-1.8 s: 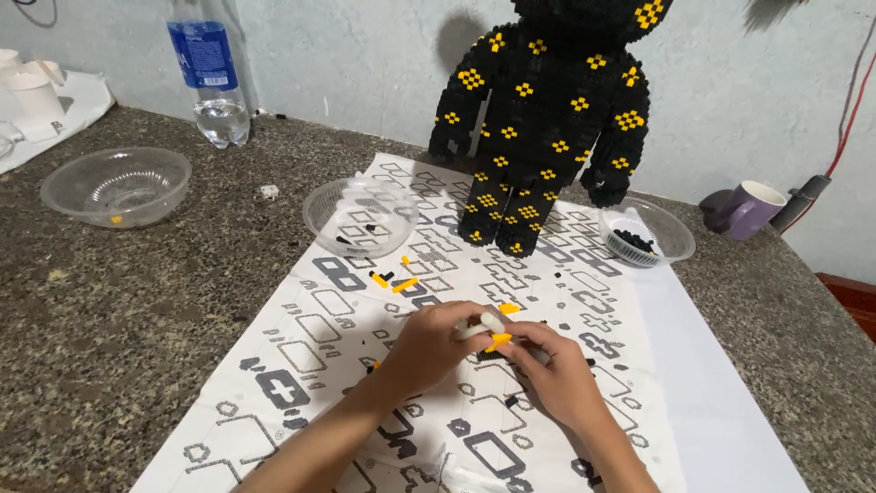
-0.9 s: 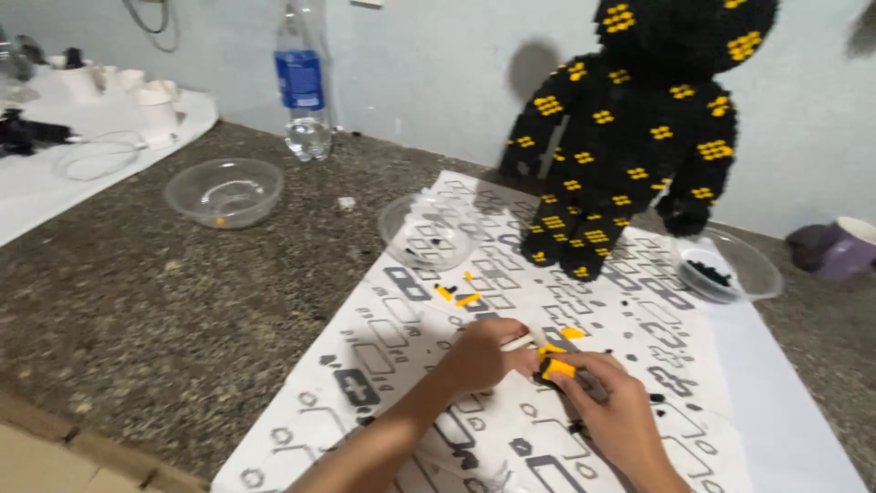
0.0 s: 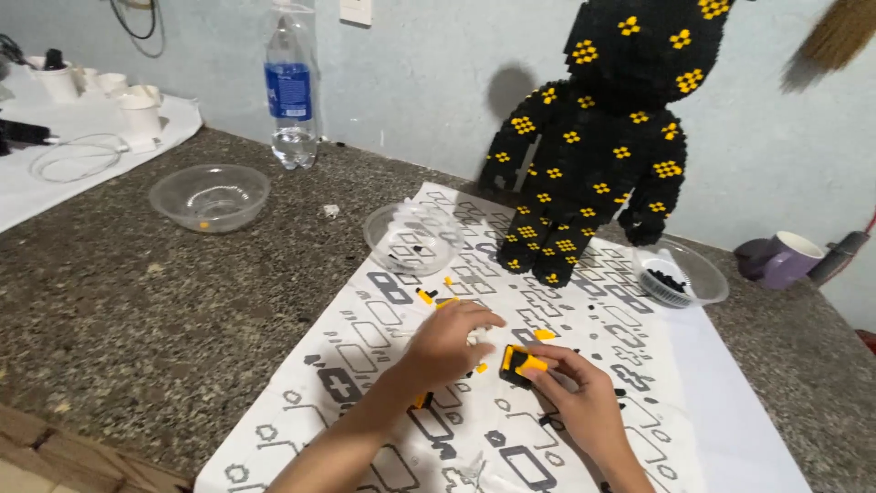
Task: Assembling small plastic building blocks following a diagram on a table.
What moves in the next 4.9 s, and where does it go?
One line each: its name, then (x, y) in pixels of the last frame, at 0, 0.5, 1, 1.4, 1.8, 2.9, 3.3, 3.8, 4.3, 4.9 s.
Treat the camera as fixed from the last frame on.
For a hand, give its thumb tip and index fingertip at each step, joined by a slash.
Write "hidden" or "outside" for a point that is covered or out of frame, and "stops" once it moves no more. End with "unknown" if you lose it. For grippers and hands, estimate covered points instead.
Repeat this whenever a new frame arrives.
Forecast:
black and yellow block assembly: (516, 366) (518, 365) (541, 372) (556, 361) (543, 354) (537, 346) (538, 359) (533, 360) stops
yellow block panel with black edge: (534, 364) (521, 333) (500, 306) (496, 318) (507, 342) (512, 330) (520, 335) (518, 331) stops
left hand: (491, 346)/(502, 325) (517, 339)/(516, 325) (488, 300)/(493, 296) (490, 304)/(500, 306) (520, 350)/(524, 337) (525, 333)/(533, 314) (534, 342)/(538, 333) (533, 340)/(536, 331) (529, 333)/(537, 321) (525, 333)/(535, 323)
right hand: (528, 371)/(527, 354) (517, 372)/(543, 317) (520, 383)/(530, 344) (538, 359)/(557, 338) (564, 356)/(556, 339) (534, 371)/(553, 326) (528, 386)/(546, 325) (526, 387)/(540, 323) stops

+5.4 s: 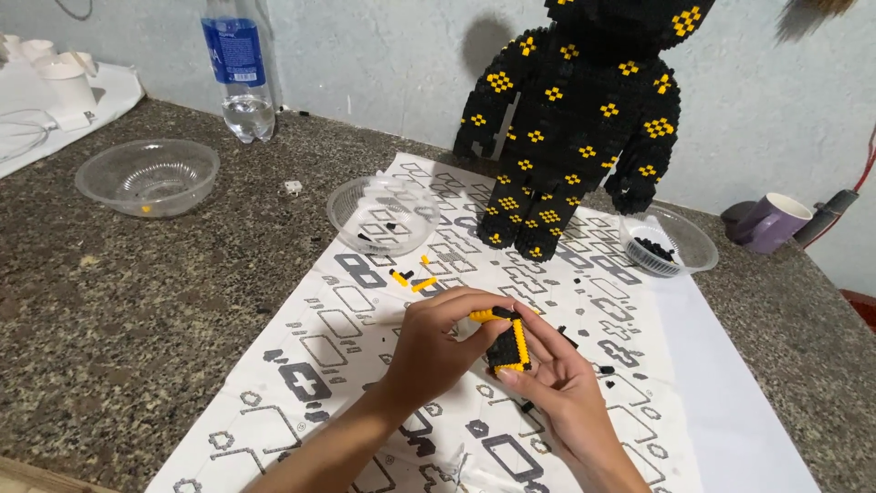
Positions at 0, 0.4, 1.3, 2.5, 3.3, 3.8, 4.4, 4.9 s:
left hand: (502, 319)/(512, 307) (504, 322)/(512, 308) (494, 318)/(499, 285) (507, 323)/(512, 307) (503, 321)/(510, 307) (500, 321)/(509, 306) (498, 324)/(504, 309) (498, 325)/(503, 309)

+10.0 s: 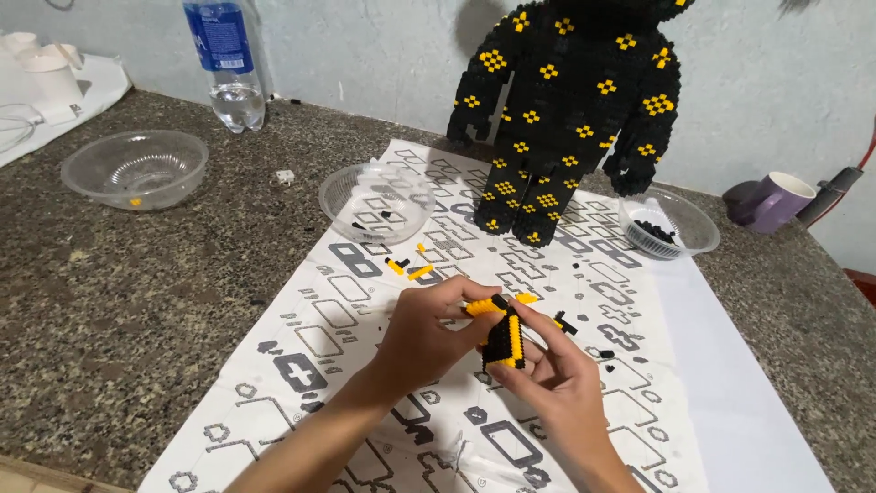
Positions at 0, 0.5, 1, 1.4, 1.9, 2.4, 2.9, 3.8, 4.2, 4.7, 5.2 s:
black and yellow block assembly: (504, 341) (499, 343) (502, 333) (495, 338) (493, 343) (489, 335) (493, 343) (530, 329) (525, 332) (521, 335) (520, 336)
yellow block panel with black edge: (483, 307) (484, 311) (488, 299) (480, 300) (479, 309) (479, 313) (492, 316) (523, 330) (517, 333) stops
left hand: (496, 314)/(497, 301) (497, 320)/(497, 306) (497, 305)/(501, 289) (492, 306)/(494, 297) (490, 315)/(496, 311) (478, 301)/(488, 304) (488, 316)/(497, 307) (527, 352)/(533, 296) (515, 349)/(532, 310) (510, 352)/(528, 316) (516, 354)/(526, 315)
right hand: (491, 371)/(508, 300) (485, 376)/(506, 303) (503, 355)/(516, 299) (496, 361)/(507, 305) (492, 366)/(502, 311) (491, 354)/(491, 310) (488, 368)/(497, 313) (525, 362)/(546, 294) (523, 364)/(537, 304) (520, 367)/(533, 308) (524, 363)/(532, 312)

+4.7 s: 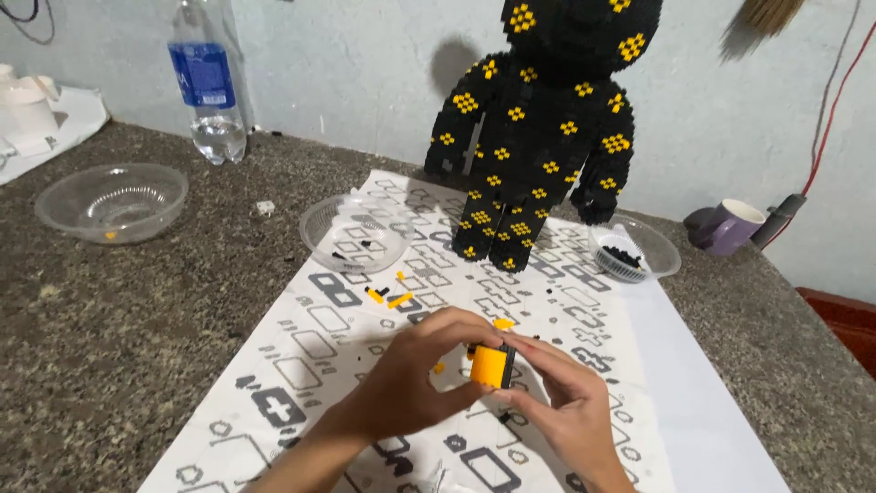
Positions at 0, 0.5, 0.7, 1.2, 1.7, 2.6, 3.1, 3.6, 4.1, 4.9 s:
black and yellow block assembly: (494, 364) (493, 365) (493, 366) (495, 360) (489, 361) (488, 362) (491, 337) (512, 338) (503, 340) (490, 336)
yellow block panel with black edge: (489, 366) (487, 367) (487, 368) (491, 362) (486, 363) (485, 363) (481, 359) (497, 339) (512, 321) (513, 331)
left hand: (484, 382)/(499, 346) (489, 384)/(497, 346) (485, 382)/(496, 347) (489, 380)/(503, 339) (490, 380)/(495, 345) (484, 381)/(487, 341) (488, 364)/(493, 332) (485, 344)/(481, 311) (488, 355)/(486, 316) (488, 353)/(485, 319)
right hand: (495, 396)/(506, 337) (499, 392)/(505, 341) (497, 392)/(502, 344) (499, 394)/(511, 332) (493, 393)/(503, 335) (492, 391)/(501, 339) (507, 371)/(516, 310) (525, 352)/(520, 309) (510, 366)/(527, 312) (501, 361)/(524, 307)

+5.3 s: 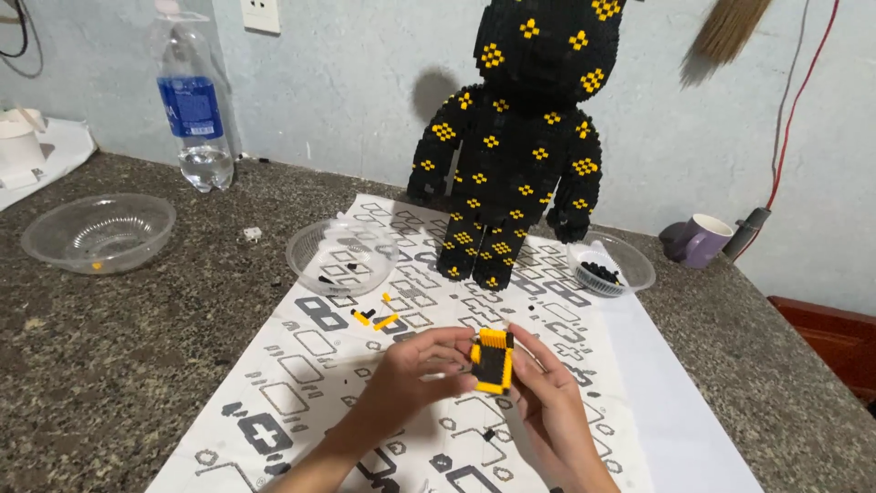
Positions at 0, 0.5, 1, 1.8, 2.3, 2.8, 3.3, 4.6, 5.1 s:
black and yellow block assembly: (493, 364) (489, 370) (519, 354) (571, 350) (540, 354) (520, 361) stops
yellow block panel with black edge: (494, 338) (490, 344) (526, 331) (577, 329) (544, 329) (522, 335) stops
left hand: (476, 384)/(472, 337) (472, 383)/(475, 344) (426, 335)/(432, 326) (441, 387)/(453, 371) (390, 385)/(404, 392) (332, 317)/(335, 305) (226, 355)/(237, 359) (340, 336)/(356, 334) (330, 312)/(337, 307)
right hand: (512, 358)/(509, 326) (508, 358)/(490, 349) (532, 346)/(535, 333) (579, 337)/(575, 330) (546, 336)/(539, 330) (522, 343)/(515, 335) stops

